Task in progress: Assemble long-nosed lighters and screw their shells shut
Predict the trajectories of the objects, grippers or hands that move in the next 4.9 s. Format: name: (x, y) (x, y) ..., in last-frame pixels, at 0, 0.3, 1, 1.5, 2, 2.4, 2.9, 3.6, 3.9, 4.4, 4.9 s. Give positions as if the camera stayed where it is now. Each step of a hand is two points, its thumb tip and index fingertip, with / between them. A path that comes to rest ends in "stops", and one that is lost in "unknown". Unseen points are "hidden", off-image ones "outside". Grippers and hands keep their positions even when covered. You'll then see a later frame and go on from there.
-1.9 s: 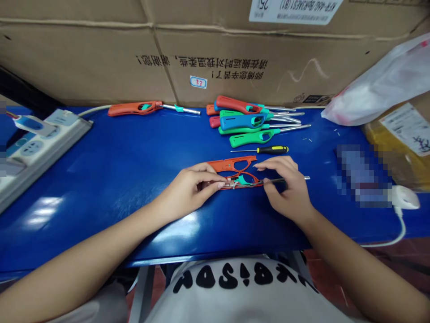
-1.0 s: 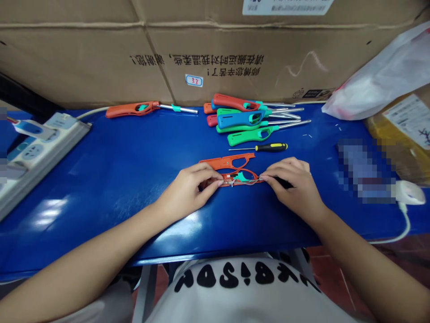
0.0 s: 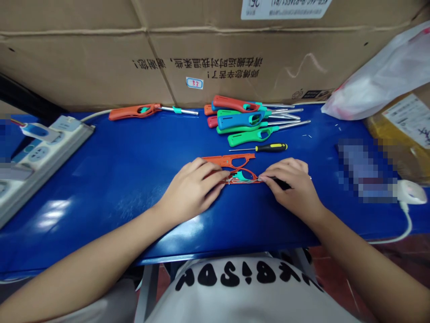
orange long-nosed lighter body: (241, 179) (243, 178) (242, 176) (242, 173) (242, 174) (243, 176) (235, 182) stops
orange lighter shell half: (226, 161) (226, 161) (226, 161) (226, 161) (226, 161) (226, 161) (226, 161) (226, 162) (227, 171) (230, 179) (231, 182)
left hand: (223, 185)/(230, 176) (225, 190)/(232, 179) (234, 204)/(243, 184) (234, 204)/(240, 184) (235, 203)/(238, 183) (234, 203)/(238, 182) (210, 169)/(217, 160) (204, 166)/(212, 164) (209, 168)/(213, 158) (220, 193)/(222, 178) (220, 196)/(221, 184)
right hand: (262, 176)/(261, 180) (262, 176)/(260, 180) (254, 182)/(255, 179) (252, 179)/(252, 179) (259, 184)/(256, 182) (267, 185)/(259, 179) (265, 188)/(256, 179) (246, 163)/(243, 163) (250, 159)/(241, 158) (246, 171)/(239, 167) (246, 184)/(238, 173)

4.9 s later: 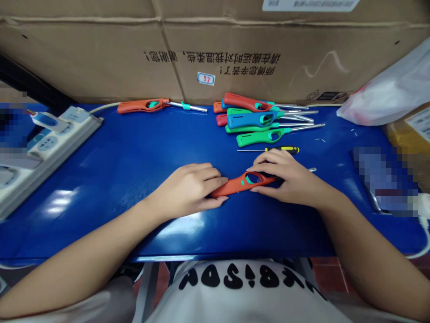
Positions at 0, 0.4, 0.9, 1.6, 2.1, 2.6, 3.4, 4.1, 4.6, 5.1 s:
orange long-nosed lighter body: (242, 188) (243, 188) (242, 180) (242, 176) (241, 172) (243, 175) (244, 169) (248, 174) (249, 175) (253, 177)
orange lighter shell half: (238, 184) (238, 184) (238, 177) (238, 173) hidden hidden hidden hidden hidden hidden
black and yellow screwdriver: (274, 150) (274, 150) (274, 150) (274, 150) (274, 150) (274, 150) (274, 150) (273, 151) (351, 121) (364, 121)
left hand: (227, 197)/(228, 185) (225, 196)/(226, 185) (223, 186)/(226, 176) (228, 183)/(229, 177) (230, 172)/(234, 168) (229, 184)/(233, 172) (226, 174)/(228, 160) (226, 178)/(234, 169) (226, 181)/(230, 169) (231, 187)/(234, 173)
right hand: (254, 186)/(246, 174) (252, 188)/(246, 175) (254, 182)/(246, 174) (252, 178)/(247, 172) (251, 182)/(240, 166) (254, 178)/(245, 169) (260, 173)/(254, 165) (278, 154)/(275, 146) (366, 110)/(361, 114) (360, 112)/(361, 118)

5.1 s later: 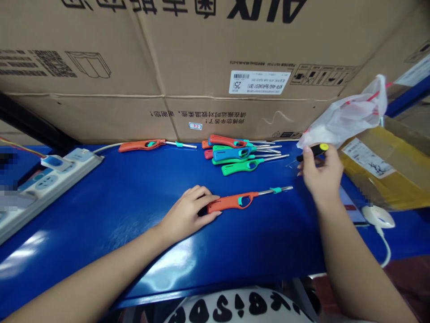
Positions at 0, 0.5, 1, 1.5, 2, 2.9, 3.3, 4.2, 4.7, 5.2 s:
black and yellow screwdriver: (310, 153) (297, 159) (248, 179) (248, 179) (242, 180) (238, 187) (236, 189) (228, 196) stops
small silver screw: hidden (253, 176) (214, 205) (210, 195) (210, 186) (208, 186) (208, 186) (207, 212) stops
left hand: (220, 213)/(221, 199) (223, 217)/(226, 200) (221, 210)/(222, 198) (210, 189)/(209, 187) (203, 188)/(204, 182) (200, 186)/(201, 182) (201, 185)/(202, 181) (219, 218)/(223, 204) stops
right hand: (304, 148)/(308, 152) (315, 141)/(304, 151) (258, 160)/(253, 169) (259, 165)/(256, 173) (252, 170)/(251, 175) (245, 182)/(246, 181) (243, 184)/(242, 184) (227, 179)/(233, 186) (228, 178)/(234, 186) (225, 183)/(233, 187)

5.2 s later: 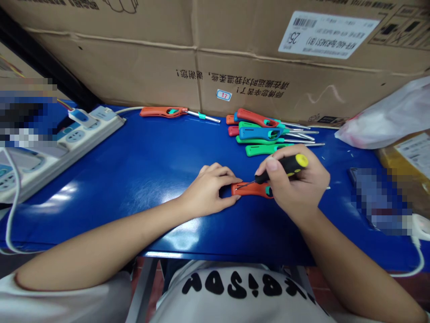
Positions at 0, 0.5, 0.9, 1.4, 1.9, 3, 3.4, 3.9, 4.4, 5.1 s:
orange long-nosed lighter body: (258, 189) (257, 190) (258, 189) (259, 190) (252, 190) (259, 190) (259, 190) (254, 191) (241, 192) (250, 190)
black and yellow screwdriver: (267, 174) (267, 168) (260, 166) (258, 162) (251, 170) (259, 167) (262, 168) (257, 171) (258, 175) (255, 173)
right hand: (263, 160)/(269, 166) (257, 164)/(265, 138) (245, 168)/(248, 159) (247, 169)/(248, 149) (245, 177)/(228, 156) (254, 170)/(241, 153) (262, 168)/(246, 150) (253, 174)/(240, 159) (243, 181)/(241, 170) (253, 179)/(234, 163)

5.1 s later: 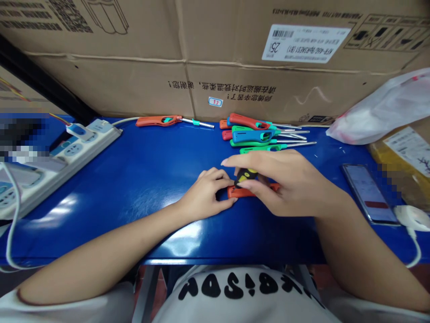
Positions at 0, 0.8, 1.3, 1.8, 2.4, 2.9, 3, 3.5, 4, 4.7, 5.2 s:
orange long-nosed lighter body: (246, 192) (251, 191) (245, 192) (244, 191) (238, 194) (252, 190) (259, 186) (250, 187) (246, 178) (240, 177) (240, 178)
black and yellow screwdriver: (244, 176) (246, 170) (245, 177) (243, 174) (242, 178) (241, 187) (247, 183) (262, 164) stops
left hand: (235, 198)/(237, 189) (236, 198)/(237, 188) (236, 198)/(239, 188) (236, 198)/(237, 190) (236, 198)/(237, 191) (235, 198)/(234, 192) (234, 197)/(235, 189) (237, 198)/(235, 181) (230, 184)/(232, 176) (234, 179)/(231, 186) (240, 177)/(230, 192)
right hand: (243, 182)/(225, 168) (248, 176)/(229, 161) (246, 184)/(226, 165) (245, 184)/(229, 167) (239, 184)/(229, 172) (242, 194)/(225, 186) (249, 191)/(234, 182) (269, 167)/(263, 158) (302, 167)/(298, 166) (274, 177)/(270, 176) (268, 176)/(265, 178)

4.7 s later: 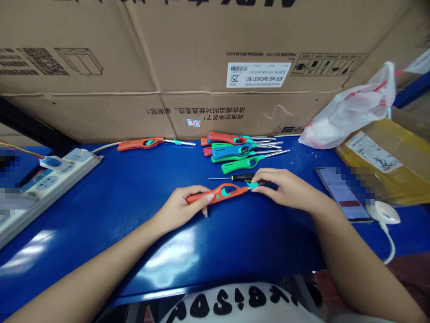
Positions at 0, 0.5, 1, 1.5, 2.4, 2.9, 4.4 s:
orange long-nosed lighter body: (222, 193) (221, 194) (220, 191) (221, 190) (221, 192) (219, 191) (236, 139)
left hand: (214, 196)/(214, 202) (218, 194)/(212, 209) (216, 200)/(215, 198) (214, 199)/(216, 194) (214, 202)/(217, 193) (211, 196)/(212, 182) (227, 134)/(228, 137)
right hand: (253, 189)/(250, 188) (247, 189)/(246, 191) (244, 190)/(242, 189) (248, 186)/(244, 185) (241, 191)/(238, 190) (244, 193)/(238, 188) (240, 186)/(234, 177)

